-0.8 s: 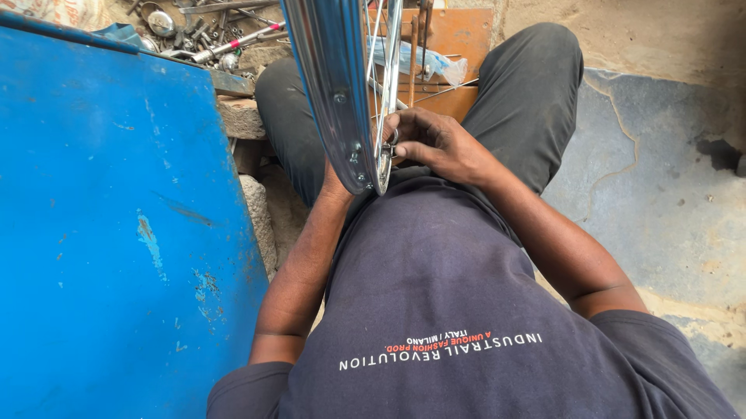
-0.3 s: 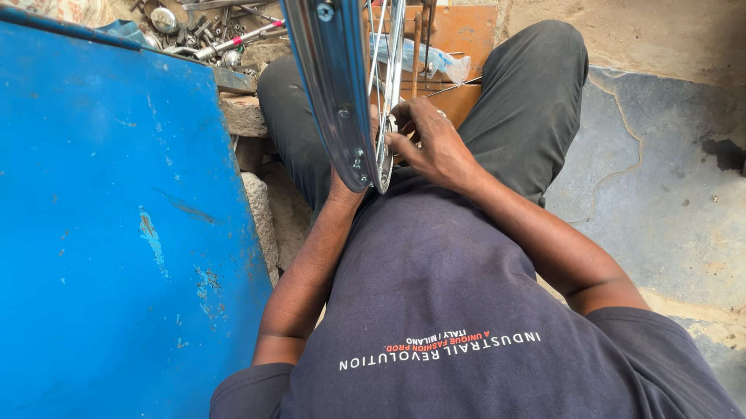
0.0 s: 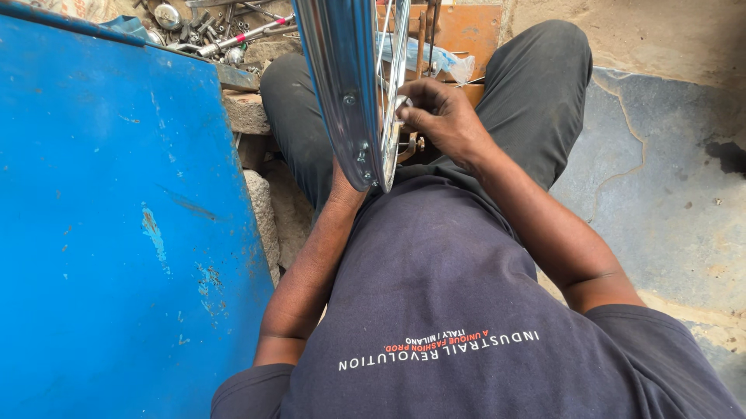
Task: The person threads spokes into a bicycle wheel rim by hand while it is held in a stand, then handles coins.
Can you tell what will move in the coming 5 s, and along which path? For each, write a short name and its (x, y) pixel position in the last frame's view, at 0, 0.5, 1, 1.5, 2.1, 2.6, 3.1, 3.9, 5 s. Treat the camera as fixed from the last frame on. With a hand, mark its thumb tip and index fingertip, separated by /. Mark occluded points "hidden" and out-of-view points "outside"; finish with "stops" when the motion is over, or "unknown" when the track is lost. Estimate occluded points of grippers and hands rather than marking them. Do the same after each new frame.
ring-shaped metal spoke wrench: (402, 106) (396, 125) (399, 115) (397, 123) (395, 124) (412, 97) (394, 124) (394, 128) (397, 118)
left hand: (379, 127)/(380, 127) (378, 121)/(386, 127) (377, 119)/(385, 133) (378, 126)/(386, 121) (378, 111)/(392, 128) (347, 128)/(364, 127) (379, 118)/(387, 124) (385, 123)/(385, 135) (388, 106)/(387, 126)
right hand: (398, 119)/(393, 106) (395, 134)/(395, 117) (405, 117)/(405, 104) (397, 130)/(402, 115) (396, 122)/(390, 107) (416, 95)/(417, 81) (391, 132)/(397, 114) (404, 125)/(399, 110) (403, 114)/(400, 105)

